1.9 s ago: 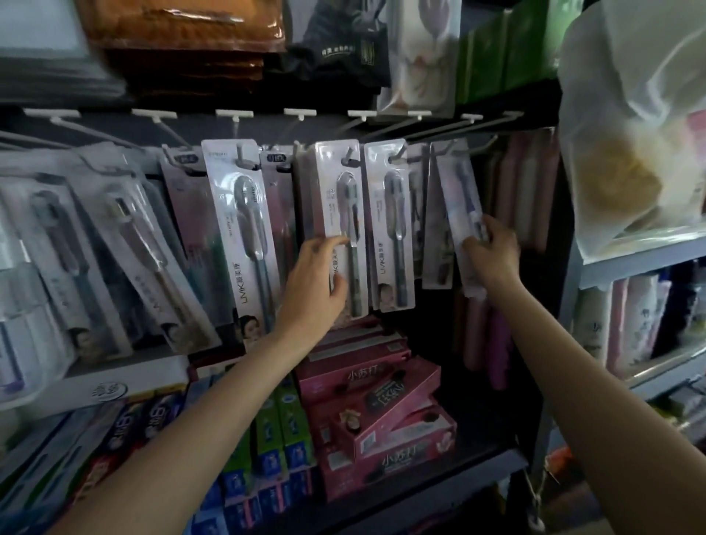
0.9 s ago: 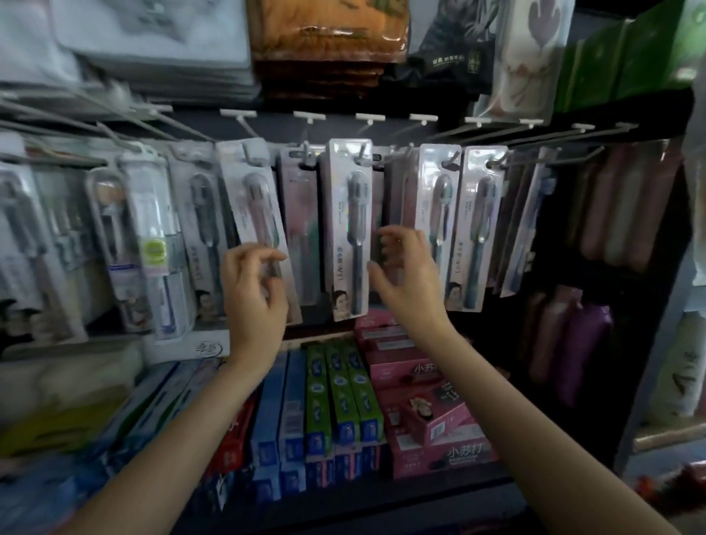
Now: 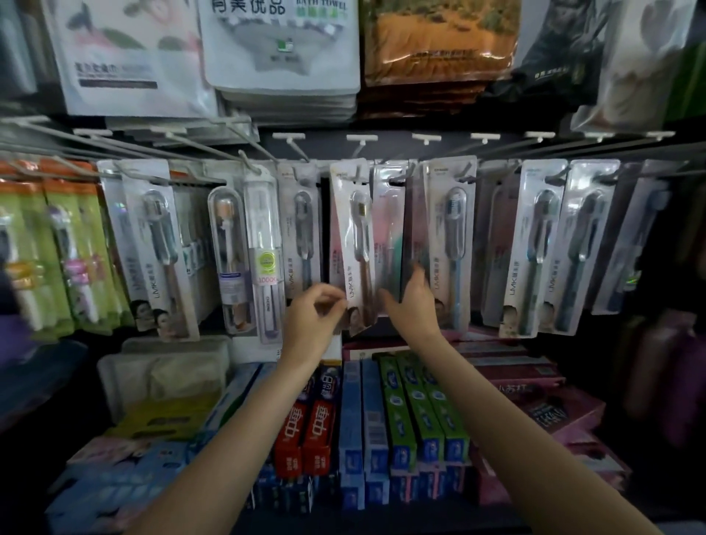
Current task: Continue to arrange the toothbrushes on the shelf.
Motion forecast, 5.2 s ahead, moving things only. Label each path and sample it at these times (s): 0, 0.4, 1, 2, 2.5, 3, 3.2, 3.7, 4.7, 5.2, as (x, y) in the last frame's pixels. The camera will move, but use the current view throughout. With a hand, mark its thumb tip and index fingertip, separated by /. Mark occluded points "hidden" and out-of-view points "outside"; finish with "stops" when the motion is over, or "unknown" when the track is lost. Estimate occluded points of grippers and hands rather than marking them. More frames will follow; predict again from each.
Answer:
pink and teal toothbrush pack: (388, 234) (389, 233) (410, 234) (516, 287) (676, 285) (655, 279) (645, 275) (663, 277) (675, 277) (650, 268)
white LMK dark toothbrush pack: (580, 248) (580, 248) (580, 248) (580, 248) (580, 248) (590, 244) (583, 249) (570, 230) (590, 241) (589, 253)
left hand: (346, 299)/(347, 292) (327, 297)/(324, 283) (340, 303)/(335, 293) (357, 287)/(350, 258) (599, 294)/(610, 251) (595, 289)/(610, 255) (578, 280)/(597, 257) (552, 269)/(571, 245) (593, 265)/(557, 218) (579, 264)/(573, 264)
right hand: (381, 288)/(411, 258) (389, 296)/(404, 268) (430, 281)/(441, 232) (542, 333)/(547, 315) (683, 336)/outside (671, 335)/(693, 311) (664, 332)/(684, 307) (673, 331)/(699, 311) (685, 332)/outside (694, 319)/(696, 296)

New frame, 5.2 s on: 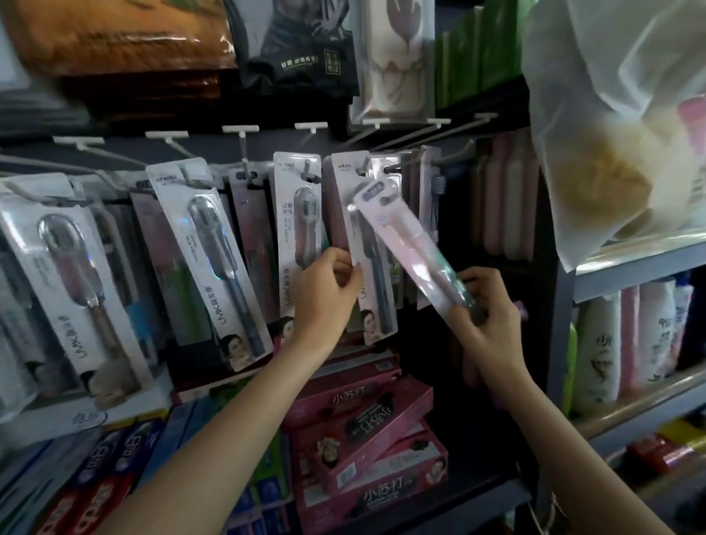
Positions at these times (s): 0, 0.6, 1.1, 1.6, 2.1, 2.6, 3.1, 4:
pink and teal toothbrush pack: (417, 256) (379, 242) (351, 243) stops
green toothbrush pack: (174, 265) (174, 265) (174, 265) (174, 265) (174, 265) (166, 256) (145, 264) (308, 267)
white LMK brown toothbrush pack: (79, 289) (79, 289) (79, 289) (79, 289) (59, 290) (45, 287) (48, 285) (72, 284)
left hand: (360, 261)/(355, 262) (266, 280)/(268, 266) (162, 314)/(162, 289) (24, 352)/outside (65, 333)/(39, 293) (34, 333)/(1, 319) (40, 334)/(5, 323) (86, 322)/(56, 286)
right hand: (452, 302)/(456, 277) (392, 299)/(405, 270) (299, 290)/(305, 263) (78, 358)/(123, 292) (59, 360)/(85, 332) (166, 305)/(196, 272) (128, 318)/(177, 264) (294, 317)/(331, 268)

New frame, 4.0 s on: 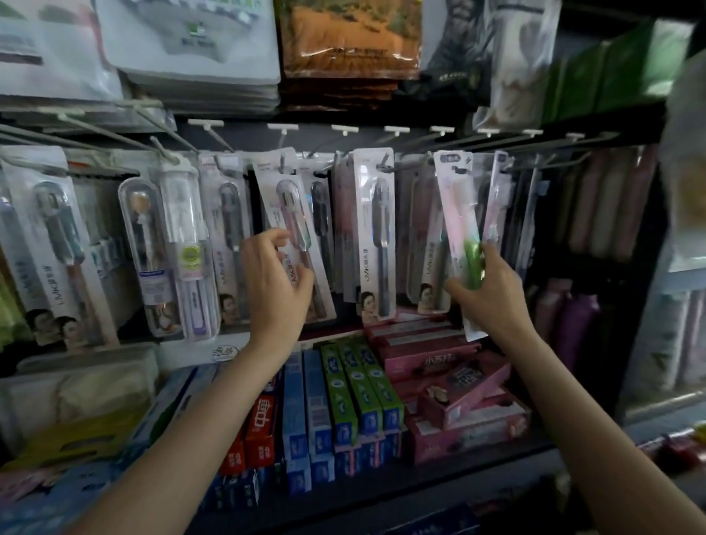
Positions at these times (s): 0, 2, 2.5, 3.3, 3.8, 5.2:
white LMK brown toothbrush pack: (295, 234) (272, 229) (268, 227) (269, 231) (270, 227) (262, 222)
white LMK grey-blue toothbrush pack: (375, 235) (375, 235) (375, 235) (385, 223) (351, 251) (319, 218)
left hand: (299, 263)/(286, 234) (279, 271)/(254, 242) (272, 271)/(246, 241) (276, 274)/(249, 241) (271, 280)/(236, 227) (262, 278)/(233, 222)
right hand: (445, 279)/(471, 245) (356, 261)/(361, 241) (361, 252)/(352, 217) (403, 255)/(403, 206) (377, 285)/(370, 236) (302, 271)/(304, 256)

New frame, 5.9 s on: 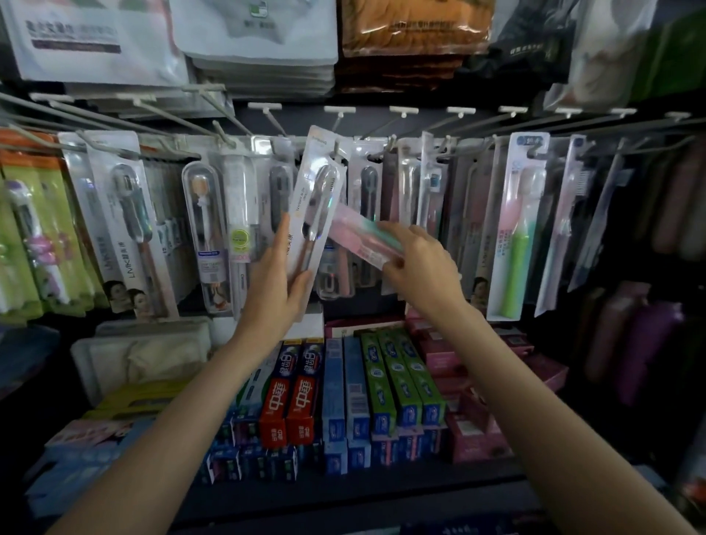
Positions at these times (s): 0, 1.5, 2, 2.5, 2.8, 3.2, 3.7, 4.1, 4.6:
white LMK brown toothbrush pack: (314, 215) (316, 217) (314, 225) (381, 241) (405, 219) (367, 213) stops
pink toothbrush pack: (370, 239) (454, 215) (443, 202) (443, 202) hidden hidden hidden hidden hidden
pink toothbrush in clear case: (331, 265) (331, 265) (331, 265) (331, 265) (331, 265) (325, 213) (301, 218) (302, 215) (227, 190)
left hand: (313, 267)/(285, 208) (293, 265)/(291, 221) (289, 266)/(289, 230) (300, 257)/(304, 234) (332, 248)/(319, 229) (335, 249)/(329, 233) (259, 249)/(213, 201) (252, 256)/(218, 209) (255, 257)/(222, 211)
right hand: (397, 253)/(381, 211) (438, 260)/(455, 228) (332, 249)/(347, 242) (379, 220)/(367, 204) (404, 194)/(398, 184) (389, 220)/(396, 199) (324, 235)/(337, 213) (339, 237)/(352, 212) (332, 231)/(322, 214)

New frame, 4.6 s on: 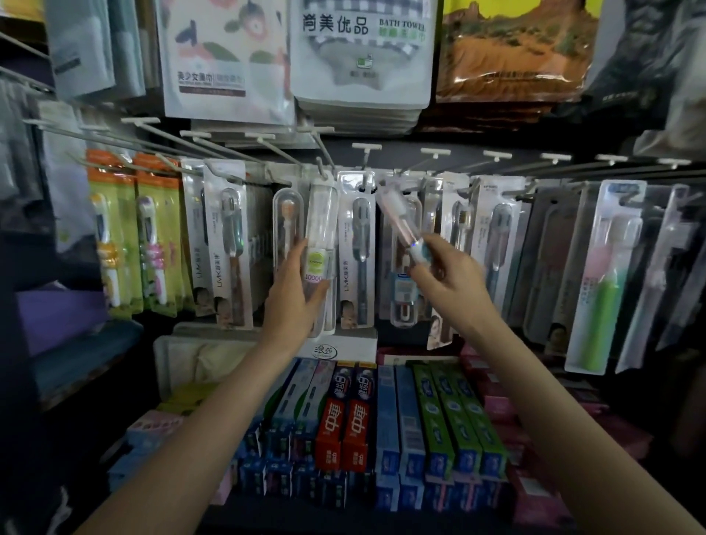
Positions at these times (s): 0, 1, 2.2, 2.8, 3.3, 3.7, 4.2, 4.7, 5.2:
pink toothbrush in clear case: (410, 240) (280, 248) (253, 235) hidden hidden hidden hidden (237, 246) (237, 246)
clear toothbrush case with blue label: (405, 276) (405, 276) (405, 276) (405, 276) (397, 257) (395, 263) (384, 299) (324, 273) (307, 259)
white LMK beige toothbrush pack: (229, 243) (202, 247) (190, 247) (211, 241) (211, 241) (211, 241) (211, 241) (200, 224) (207, 233)
clear toothbrush tube with green label: (319, 256) (319, 252) (319, 252) (319, 252) (318, 256) (318, 255) (317, 255) (310, 217) (310, 217)
left hand: (330, 279)/(305, 234) (189, 239)/(197, 236) (182, 239)/(183, 230) (249, 255)/(240, 233) (327, 285)/(302, 239) (319, 285)/(303, 242) (320, 285)/(305, 246) (238, 274)/(186, 237) (236, 279)/(192, 240)
right hand: (411, 262)/(402, 246) (290, 266)/(287, 241) (253, 257)/(259, 230) (384, 258)/(386, 239) (383, 286)/(409, 260) (380, 283)/(406, 262) (367, 334)/(385, 310) (315, 303)/(333, 236) (294, 282)/(314, 216)

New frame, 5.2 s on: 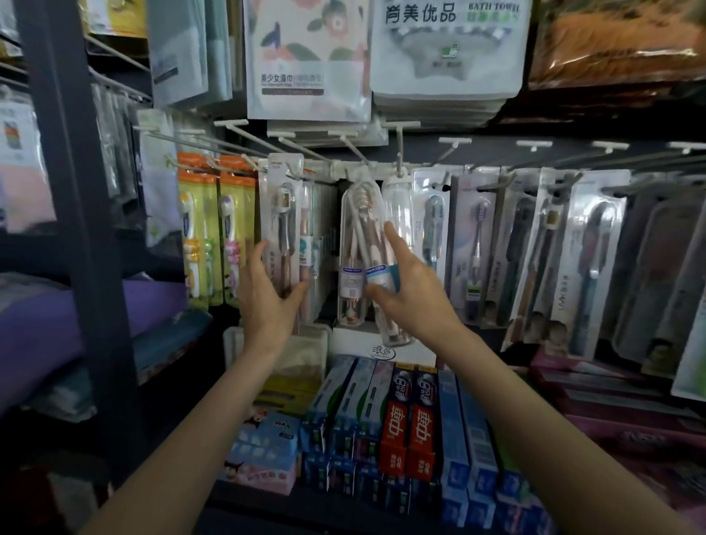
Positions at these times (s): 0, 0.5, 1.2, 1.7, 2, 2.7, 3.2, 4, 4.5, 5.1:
clear toothbrush case with blue label: (378, 259) (369, 264) (353, 248) stops
purple toothbrush pack: (474, 245) (474, 245) (474, 245) (481, 248) (488, 272) outside outside outside hidden hidden
clear toothbrush tube with green label: (398, 215) (398, 215) (398, 215) (398, 257) (395, 257) (392, 250) stops
left hand: (306, 276)/(267, 238) (303, 282)/(263, 240) (327, 271)/(301, 243) (403, 293)/(379, 243) (399, 291)/(381, 246) (616, 299)/(614, 261) outside/(697, 263) (566, 298)/(573, 271) (410, 294)/(409, 250) (396, 298)/(403, 261)
right hand: (365, 282)/(387, 215) (356, 291)/(379, 221) (461, 286)/(465, 273) (465, 286)/(488, 254) (460, 279)/(487, 246) outside outside outside (457, 282)/(484, 256) (459, 279)/(478, 256)

